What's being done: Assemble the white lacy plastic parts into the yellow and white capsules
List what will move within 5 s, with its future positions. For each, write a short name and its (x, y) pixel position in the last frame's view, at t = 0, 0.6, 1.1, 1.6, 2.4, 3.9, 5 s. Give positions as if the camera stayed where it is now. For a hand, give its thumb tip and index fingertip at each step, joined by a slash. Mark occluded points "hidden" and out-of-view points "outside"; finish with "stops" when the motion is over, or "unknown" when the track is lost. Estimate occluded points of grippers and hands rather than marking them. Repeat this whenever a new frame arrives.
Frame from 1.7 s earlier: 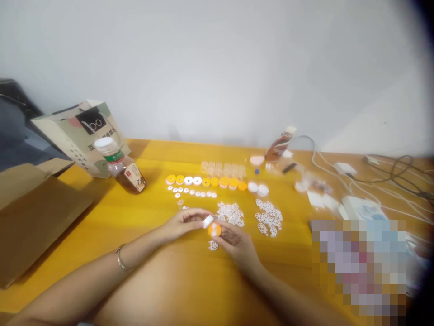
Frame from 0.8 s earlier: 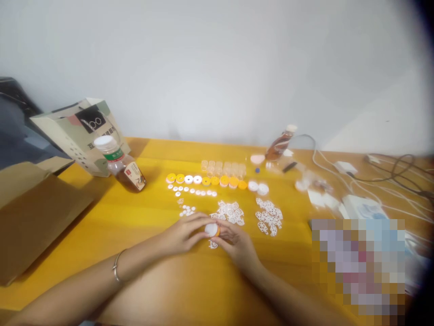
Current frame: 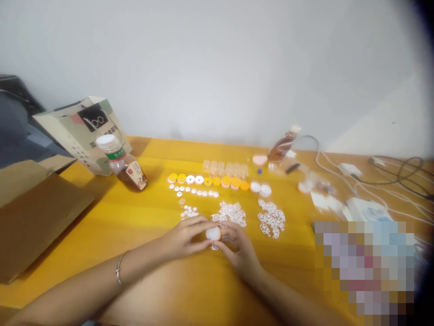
white round capsule cap: (213, 234) (214, 237) (208, 251) (207, 266) stops
white lacy plastic part: (215, 247) (215, 247) (215, 247) (215, 247) (218, 239) (210, 221) (211, 255)
left hand: (210, 243)/(220, 225) (212, 247)/(220, 229) (206, 260)/(217, 245) (205, 277)/(215, 262) (216, 248)/(220, 245) (211, 224)/(210, 222) (208, 219)/(210, 220)
right hand: (216, 243)/(218, 226) (217, 247)/(219, 235) (237, 226)/(237, 215) (261, 201)/(262, 198) (246, 206)/(244, 204) (219, 223)/(221, 223) (217, 222)/(219, 222)

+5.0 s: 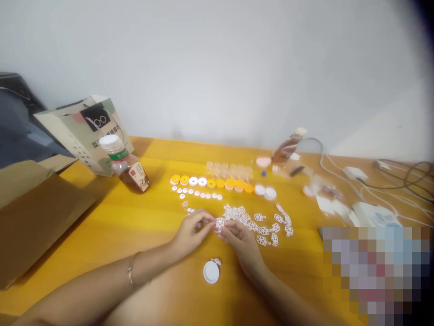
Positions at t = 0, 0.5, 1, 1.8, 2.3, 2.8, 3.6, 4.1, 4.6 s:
white lacy plastic part: (217, 262) (230, 260) (223, 249) (222, 220) (224, 222) (223, 224) (222, 223) (231, 219) (226, 220)
white lacy plastic part: (220, 224) (231, 218) (231, 218) (225, 221) (225, 222) (224, 224) (223, 223) (232, 218) (226, 220)
left hand: (213, 223)/(215, 224) (231, 269)/(234, 261) (223, 251)/(228, 250) (222, 223)/(226, 215) (221, 221)/(226, 216) (225, 224)/(224, 222) (226, 224)/(224, 223) (221, 224)/(226, 217) (218, 225)/(218, 222)
right hand: (222, 226)/(224, 226) (236, 220)/(240, 219) (234, 220)/(237, 219) (226, 228)/(224, 224) (225, 229)/(223, 226) (224, 230)/(225, 233) (227, 227)/(226, 232) (234, 223)/(236, 213) (229, 226)/(230, 218)

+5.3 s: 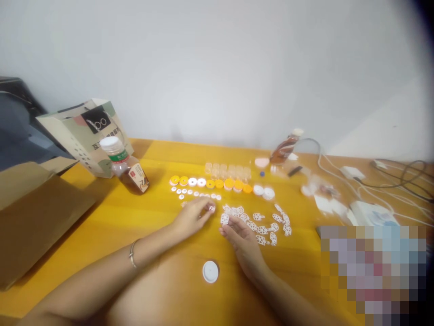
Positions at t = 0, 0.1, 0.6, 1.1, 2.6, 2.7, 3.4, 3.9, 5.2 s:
white round capsule cap: (210, 272) (210, 272) (210, 272) (210, 272) (216, 235) (216, 235) (218, 236) (219, 233) (220, 229)
white lacy plastic part: (224, 219) (224, 219) (222, 221) (222, 221) (215, 227) (215, 228) hidden hidden hidden
white lacy plastic part: (224, 219) (224, 219) (223, 221) (223, 221) (216, 227) (216, 228) hidden hidden hidden
white lacy plastic part: (212, 209) (214, 209) (221, 219) (221, 220) (215, 227) (215, 228) hidden hidden hidden
clear capsule cover: (208, 168) (208, 168) (208, 168) (208, 168) (208, 168) (208, 168) (208, 168) (208, 168) (215, 212)
left hand: (213, 211)/(215, 209) (215, 211)/(217, 205) (219, 220)/(224, 215) (221, 221)/(227, 216) (216, 228)/(219, 227) (217, 229)/(220, 229) (217, 234)/(218, 236) (220, 230)/(218, 229) (217, 218)/(219, 206)
right hand: (225, 226)/(228, 218) (224, 226)/(227, 219) (222, 228)/(222, 219) (224, 226)/(223, 220) (214, 241)/(217, 237) (214, 239)/(217, 236) (215, 239)/(218, 238) (215, 237)/(218, 232) (217, 233)/(215, 224)

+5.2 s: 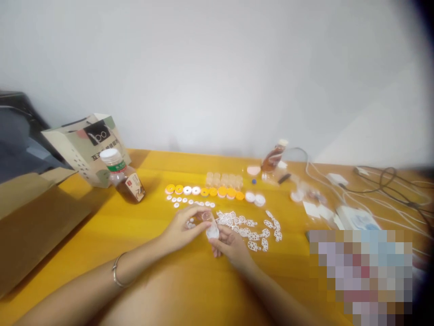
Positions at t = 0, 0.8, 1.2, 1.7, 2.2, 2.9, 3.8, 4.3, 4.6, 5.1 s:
yellow capsule base: hidden hidden hidden hidden (211, 246) (210, 255) (210, 254) (209, 253) (211, 250) (212, 251)
white round capsule cap: (213, 235) (213, 238) (212, 239) (212, 241) (211, 241) (209, 249) (208, 249) (209, 248) stops
clear capsule cover: (207, 217) (212, 229) (211, 231) (212, 233) (212, 230) (210, 239) (209, 240) (209, 238) (210, 234) (211, 234)
left hand: (209, 223)/(212, 212) (209, 228)/(214, 220) (210, 229)/(216, 221) (211, 232)/(213, 225) (210, 232)/(218, 220) (210, 235)/(217, 229) (208, 239)/(220, 233) (212, 233)/(214, 230) (210, 234)/(219, 227) (213, 236)/(218, 234)
right hand: (209, 238)/(208, 230) (210, 239)/(210, 240) (212, 239)/(212, 243) (211, 241)/(211, 245) (214, 239)/(212, 247) (213, 245)/(211, 252) stops

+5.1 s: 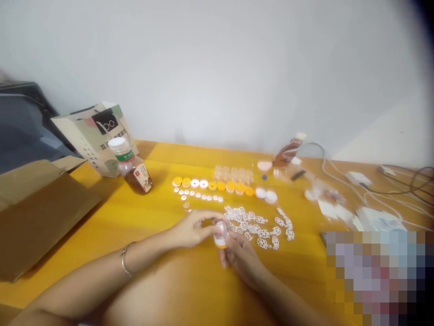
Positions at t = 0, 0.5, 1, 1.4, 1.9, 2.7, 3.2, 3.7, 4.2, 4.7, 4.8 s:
yellow capsule base: (222, 247) (226, 246) (227, 244) (228, 243) (229, 241) (237, 215) hidden hidden hidden hidden hidden
white round capsule cap: (220, 242) (226, 240) (224, 233) (224, 231) (227, 234) (242, 214) hidden hidden hidden hidden hidden
clear capsule cover: (221, 230) (224, 228) (223, 223) (223, 222) (223, 224) (253, 214) hidden hidden hidden hidden hidden
left hand: (223, 232)/(228, 230) (222, 242)/(231, 226) (228, 236)/(225, 240) (230, 234)/(227, 240) (228, 237)/(230, 239) (228, 272)/(230, 224) (215, 325)/(241, 295) (215, 315)/(239, 294) (216, 310)/(235, 294) (177, 193)/(180, 187) (175, 189)/(177, 184)
right hand: (225, 238)/(220, 247) (232, 235)/(224, 247) (230, 233)/(221, 240) (232, 230)/(221, 238) (236, 228)/(222, 239) (242, 216)/(242, 210) unknown

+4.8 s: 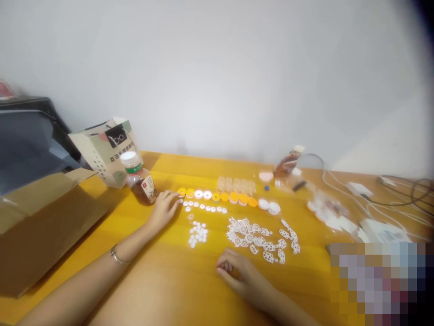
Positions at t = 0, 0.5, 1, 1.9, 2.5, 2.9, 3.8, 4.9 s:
small white disc: (181, 201) (182, 200) (215, 248) (215, 248) hidden hidden hidden hidden
yellow capsule base: (182, 191) (182, 191) (182, 191) (182, 191) (215, 246) stops
left hand: (180, 200)/(181, 195) (183, 203)/(183, 203) (214, 248)/(215, 248) (183, 193)/(182, 187) (215, 256)/(220, 240) (216, 258)/(220, 241) (186, 218)/(189, 217) (211, 244)/(213, 246)
right hand: (221, 268)/(219, 273) (221, 268)/(221, 273) (226, 258)/(224, 264) (226, 258)/(224, 264) (231, 254)/(225, 257) (230, 254)/(224, 257) (231, 255)/(225, 259) (222, 254)/(217, 241)

